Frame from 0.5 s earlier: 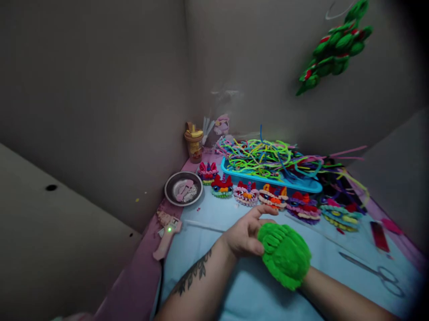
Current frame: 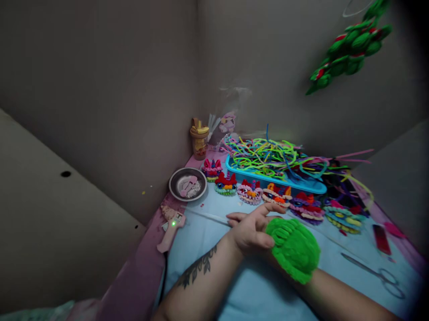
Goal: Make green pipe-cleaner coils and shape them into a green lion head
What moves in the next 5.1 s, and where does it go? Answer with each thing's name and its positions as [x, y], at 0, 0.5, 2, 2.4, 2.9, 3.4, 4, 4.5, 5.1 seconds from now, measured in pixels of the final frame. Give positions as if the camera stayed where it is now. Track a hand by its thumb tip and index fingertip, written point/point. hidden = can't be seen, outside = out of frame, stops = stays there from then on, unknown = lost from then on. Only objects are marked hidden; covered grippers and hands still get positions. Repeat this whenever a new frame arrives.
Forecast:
green pipe-cleaner lion head: [293, 249] [269, 209] [278, 215] [284, 223] [284, 224] [283, 224] [281, 223] [284, 228] [285, 228]
left hand: [274, 245]/[275, 212] [264, 208]/[255, 191] [285, 219]/[266, 198] [291, 223]/[271, 202] [291, 225]/[272, 203] [293, 225]/[274, 204] [292, 223]/[270, 203] [294, 224]/[275, 207] [296, 225]/[276, 207]

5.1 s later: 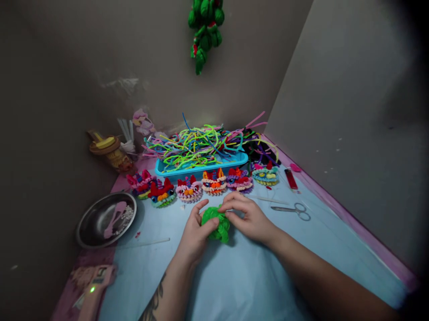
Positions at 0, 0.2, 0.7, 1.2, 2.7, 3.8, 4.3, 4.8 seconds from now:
green pipe-cleaner lion head: [216, 224] [216, 224] [216, 224] [217, 225] [207, 202] [217, 220] [214, 217] [214, 216]
left hand: [221, 218]/[208, 201] [220, 218]/[209, 202] [220, 218]/[208, 201] [222, 220]/[210, 201] [210, 213]/[193, 196] [212, 238]/[211, 205] [206, 230]/[205, 199] [204, 228]/[204, 201]
right hand: [227, 211]/[218, 213] [227, 212]/[219, 215] [229, 209]/[220, 211] [228, 212]/[222, 214] [221, 209]/[222, 192] [232, 225]/[219, 203] [224, 226]/[214, 198] [219, 224]/[213, 194]

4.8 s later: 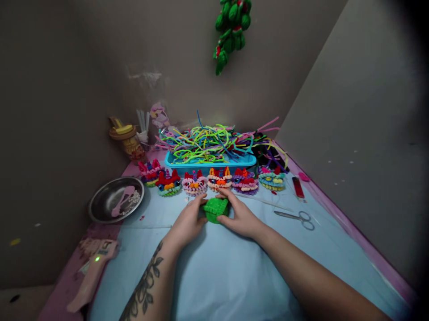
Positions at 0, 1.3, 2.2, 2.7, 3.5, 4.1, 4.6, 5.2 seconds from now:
green pipe cleaner: hidden hidden hidden hidden hidden [219, 81] [210, 91] [210, 201]
left hand: [204, 220]/[207, 194] [171, 195]/[176, 194] [192, 197]/[196, 193] [193, 197]/[196, 193] [194, 197]/[192, 189] [193, 197]/[194, 189] [187, 189]/[193, 190] [176, 190]/[181, 189]
right hand: [220, 218]/[217, 189] [245, 193]/[241, 190] [213, 128]/[213, 129] [212, 132]/[208, 131] [208, 137]/[210, 138] [215, 74]/[222, 71] [215, 92]/[226, 90] [241, 204]/[237, 203]

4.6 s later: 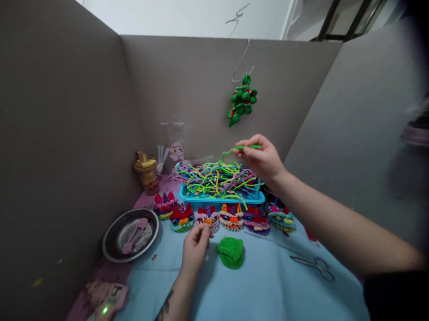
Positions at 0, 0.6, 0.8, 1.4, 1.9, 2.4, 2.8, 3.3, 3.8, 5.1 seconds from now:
green pipe cleaner: [238, 148] [232, 241] [224, 238] [230, 228] [226, 245] [229, 239] [232, 233] [231, 234] [219, 278] [254, 207]
translucent white stick: [163, 270] [163, 270] [163, 270] [163, 270] [163, 270] [163, 270] [163, 270] [163, 270] [163, 270] [232, 194]
left hand: [209, 226]/[212, 227] [201, 227]/[203, 226] [197, 225]/[195, 223] [193, 222]/[183, 224] [201, 225]/[191, 226] [194, 224]/[191, 221] [190, 224]/[186, 226] [184, 225]/[179, 230] [216, 253]/[220, 243] [249, 205]/[249, 208]
right hand: [242, 150]/[250, 148] [262, 247]/[257, 245] [265, 242]/[258, 242] [278, 236]/[275, 238] [266, 242]/[259, 233] [269, 241]/[264, 241] [277, 236]/[274, 239] [282, 236]/[281, 242] [261, 265]/[258, 271] [261, 207]/[254, 203]

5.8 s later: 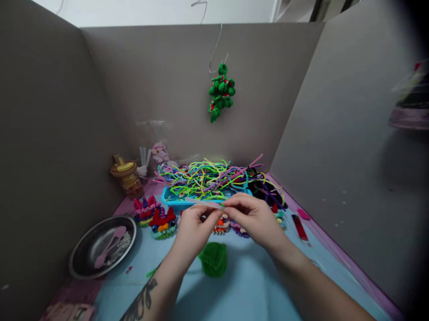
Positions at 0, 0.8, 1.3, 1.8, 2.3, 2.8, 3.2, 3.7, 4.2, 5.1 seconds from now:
green pipe cleaner: [221, 210] [162, 211] [223, 223] [197, 262] [219, 206] [165, 208] [165, 200] [221, 223] [222, 206] [159, 225]
translucent white stick: [209, 204] [205, 226] [202, 242] [210, 201] [208, 200] [207, 211] [207, 221] [205, 235] [212, 196] hidden
left hand: [221, 212]/[224, 217] [214, 217]/[214, 221] [217, 219]/[217, 226] [219, 213]/[221, 214] [211, 216]/[212, 217] [214, 213]/[215, 215] [211, 218]/[214, 222] [216, 220]/[218, 225] [219, 213]/[217, 212] [212, 215]/[211, 218]
right hand: [224, 209]/[221, 208] [224, 216]/[217, 222] [229, 219]/[224, 225] [227, 208]/[224, 210] [226, 206]/[222, 210] [222, 211]/[218, 215] [225, 218]/[218, 225] [226, 218]/[223, 224] [223, 208]/[225, 208] [224, 213]/[218, 218]

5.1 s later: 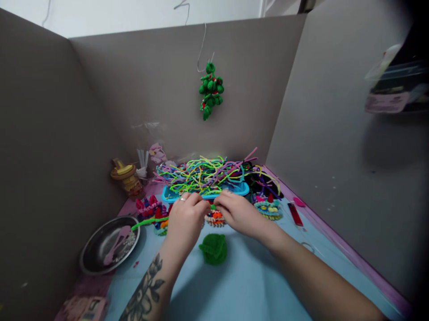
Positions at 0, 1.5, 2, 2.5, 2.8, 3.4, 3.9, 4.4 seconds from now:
green pipe cleaner: [160, 220] [213, 199] [213, 209] [215, 218] [216, 212] [212, 198] [211, 206] [215, 216]
translucent white stick: hidden [200, 195] [202, 208] [204, 225] [199, 224] [199, 196] [200, 211] [202, 229]
left hand: [208, 208]/[208, 211] [207, 210]/[207, 213] [207, 209]/[208, 214] [209, 218]/[211, 225] [209, 215]/[210, 222] [204, 208]/[206, 212] [203, 208]/[202, 213] [209, 215]/[209, 223]
right hand: [219, 205]/[214, 211] [222, 200]/[220, 204] [226, 207]/[217, 211] [223, 209]/[221, 219] [223, 207]/[220, 212] [221, 199]/[218, 204] [225, 205]/[216, 209] [226, 208]/[220, 216]

